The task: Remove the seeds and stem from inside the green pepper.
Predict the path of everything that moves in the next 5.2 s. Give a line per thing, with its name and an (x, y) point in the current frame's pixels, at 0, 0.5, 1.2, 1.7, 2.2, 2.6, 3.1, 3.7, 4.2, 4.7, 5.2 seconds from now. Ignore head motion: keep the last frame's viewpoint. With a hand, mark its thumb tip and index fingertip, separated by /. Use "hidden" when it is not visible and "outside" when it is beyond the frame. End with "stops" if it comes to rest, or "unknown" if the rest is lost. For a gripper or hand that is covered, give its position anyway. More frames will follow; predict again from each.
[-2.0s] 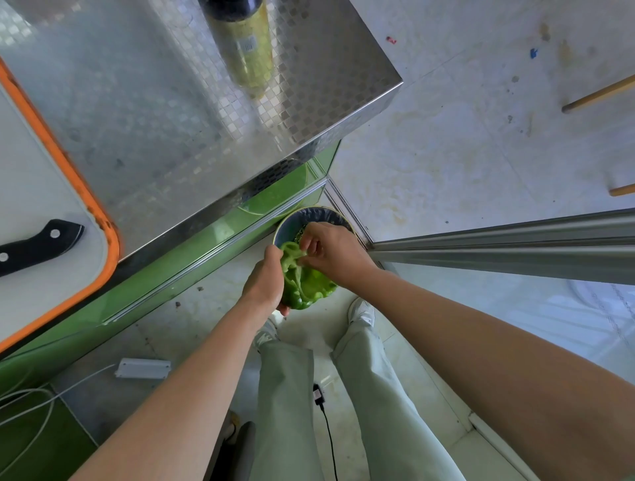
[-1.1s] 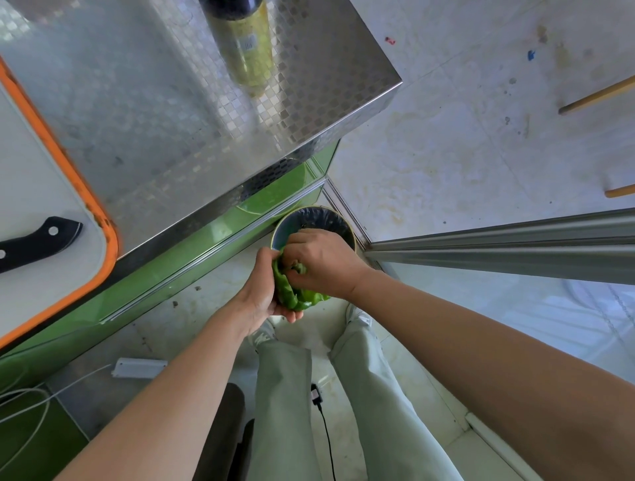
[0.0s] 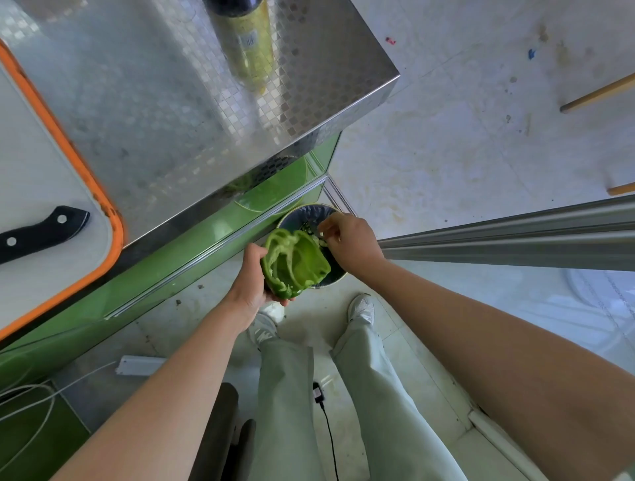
large green pepper half: (294, 263) (289, 248) (285, 243) (285, 233) (289, 232) (282, 230) (286, 227) (293, 226) (283, 224) (276, 230) (282, 252)
left hand: (268, 250)/(299, 267) (271, 256)/(291, 249) (277, 248)/(292, 226) (270, 250)/(278, 221) (274, 256)/(276, 220) (269, 255)/(270, 218) (273, 251)/(274, 211) (281, 254)/(278, 214) (270, 245)/(271, 212) (254, 238)/(269, 225) (266, 247)/(288, 248)
right hand: (330, 231)/(321, 232) (280, 263)/(281, 266) (292, 242)/(297, 249) (291, 252)/(308, 260) (299, 262)/(311, 254) (321, 247)/(313, 250) (322, 247)/(310, 250) (308, 245)/(304, 249) (309, 235)/(304, 237) (329, 230)/(326, 251) (279, 247)/(289, 246)

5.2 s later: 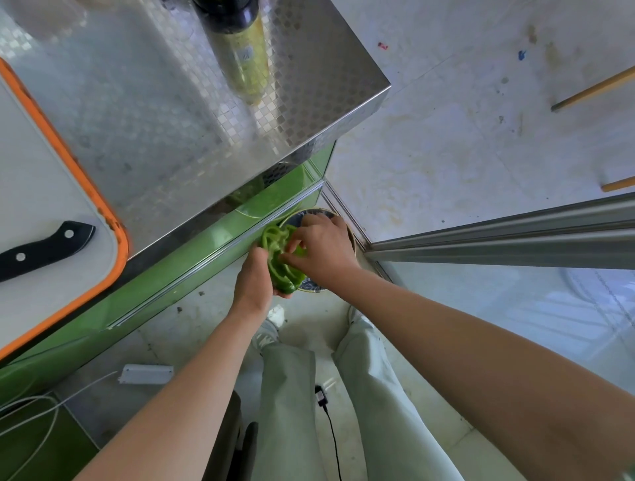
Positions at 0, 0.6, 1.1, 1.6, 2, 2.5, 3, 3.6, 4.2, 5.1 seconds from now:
large green pepper half: (282, 258) (289, 248) (293, 252) (281, 248) (282, 235) (281, 240) (275, 246) (292, 256) (334, 228) (336, 230)
left hand: (267, 254)/(288, 254) (283, 250)/(297, 242) (279, 247)/(297, 253) (255, 247)/(280, 250) (277, 254)/(266, 230) (273, 256)/(267, 238) (266, 271)/(264, 238) (275, 266)/(275, 244) (294, 260)/(295, 248) (299, 254)/(312, 231)
right hand: (279, 253)/(289, 252) (290, 248)/(302, 249) (303, 237)/(307, 244) (334, 227)/(320, 227) (323, 236)/(319, 245) (307, 245)/(306, 245) (320, 232)/(330, 237) (308, 210)/(299, 228) (347, 223)/(345, 210) (354, 223)/(355, 214)

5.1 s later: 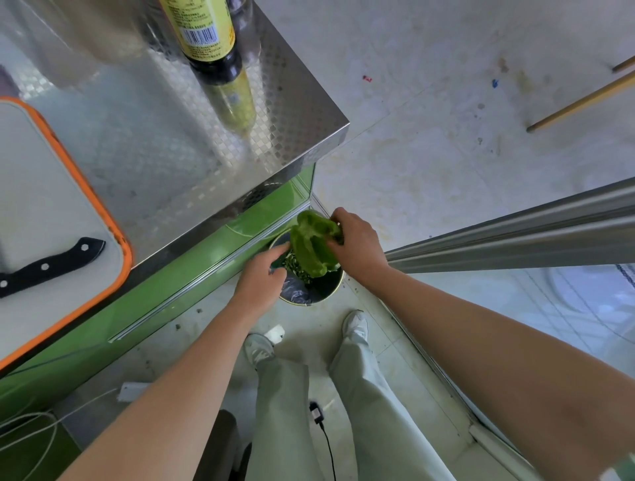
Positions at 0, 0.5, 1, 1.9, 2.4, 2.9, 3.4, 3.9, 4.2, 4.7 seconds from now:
large green pepper half: (315, 243) (314, 242) (297, 256) (291, 247) (286, 248) (280, 233) (214, 231) outside outside outside
left hand: (282, 265)/(294, 245) (287, 245)/(280, 239) (286, 267)/(272, 255) (274, 269)/(268, 239) (272, 265)/(264, 249) (270, 259)/(268, 235) (224, 274)/(192, 234) outside outside outside
right hand: (330, 237)/(331, 229) (328, 237)/(329, 232) (335, 232)/(308, 246) (349, 206)/(327, 234) (341, 215)/(329, 219) (296, 240)/(292, 233) (258, 226)/(269, 238) (47, 207)/(51, 225) outside outside

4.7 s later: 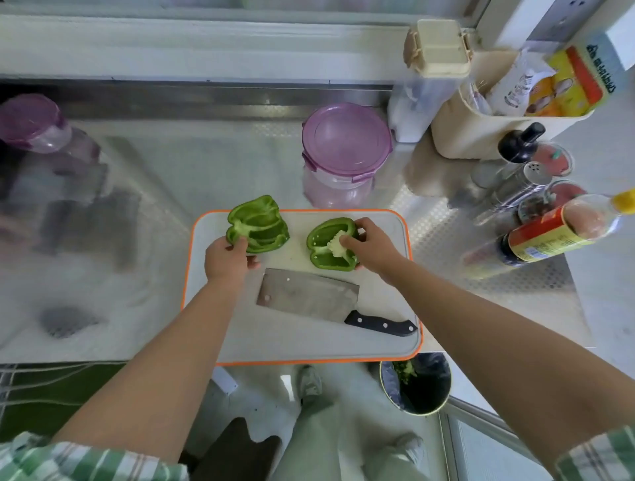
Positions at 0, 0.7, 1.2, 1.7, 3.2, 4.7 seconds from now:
smaller green pepper half: (332, 244) (432, 297) (509, 398) (473, 403) (448, 393) (443, 389)
pale pepper seed core with stem: (337, 245) (454, 309) (539, 423) (495, 418) (468, 401) (461, 397)
left hand: (240, 238)/(248, 244) (420, 278)/(435, 300) (516, 406)/(523, 400) (483, 411)/(492, 407) (453, 398)/(454, 403) (444, 388)/(445, 394)
right hand: (342, 236)/(349, 228) (459, 298)/(460, 299) (526, 394)/(519, 398) (482, 408)/(474, 410) (449, 393)/(456, 397) (448, 391)/(460, 391)

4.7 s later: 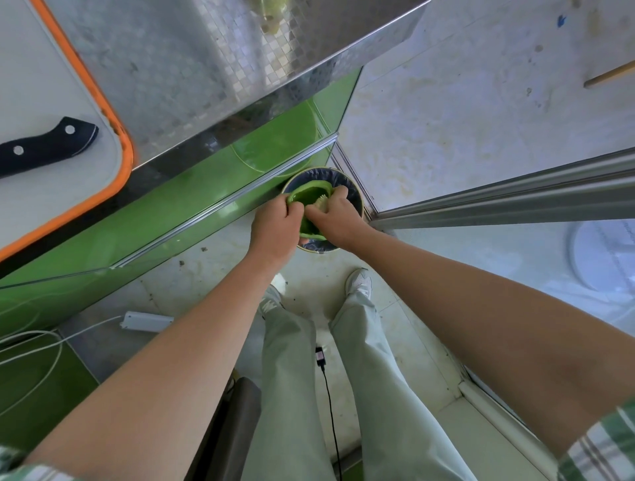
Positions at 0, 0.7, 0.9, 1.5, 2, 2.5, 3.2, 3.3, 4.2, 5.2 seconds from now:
smaller green pepper half: (310, 208) (304, 207) (301, 208) (305, 212) (298, 210) (295, 211) (292, 206) (292, 204) (285, 201) (303, 201)
pale pepper seed core with stem: (320, 204) (321, 205) (322, 205) (321, 207) (323, 207) (320, 210) (320, 205) (320, 207) (319, 187) (319, 187)
left hand: (290, 205)/(300, 212) (288, 205)/(293, 216) (281, 202)/(290, 209) (283, 204)/(291, 214) (275, 199)/(281, 208) (273, 200)/(278, 213) (272, 197)/(278, 210) (275, 199)/(279, 212) (272, 197)/(278, 210) (291, 209)/(286, 200)
right hand: (305, 206)/(325, 199) (314, 209)/(323, 204) (312, 208)/(316, 206) (310, 208)/(322, 213) (312, 210)/(318, 218) (305, 216)/(309, 221) (308, 208)/(309, 214) (311, 209)/(313, 214) (328, 193)/(329, 193) (335, 195)/(322, 189)

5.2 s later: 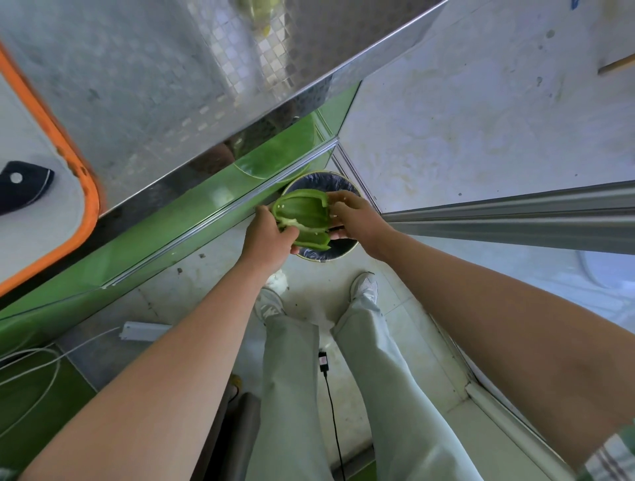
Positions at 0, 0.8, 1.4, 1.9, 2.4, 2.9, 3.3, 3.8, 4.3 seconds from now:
smaller green pepper half: (302, 218) (315, 232) (309, 230) (318, 217) (309, 212) (322, 202) (323, 215) (311, 207) (325, 198)
left hand: (289, 228)/(284, 218) (292, 238)/(301, 242) (288, 230)/(293, 239) (302, 223)/(302, 220) (291, 215)/(289, 207) (305, 210)/(304, 199) (308, 217)/(307, 210) (291, 214)/(293, 211) (307, 206)/(316, 207)
right hand: (336, 212)/(323, 204) (319, 225)/(325, 212) (322, 215)/(323, 214) (347, 186)/(318, 214) (348, 175)/(317, 215) (356, 171)/(323, 200) (356, 178)/(326, 213) (368, 173)/(335, 197) (353, 197)/(347, 205)

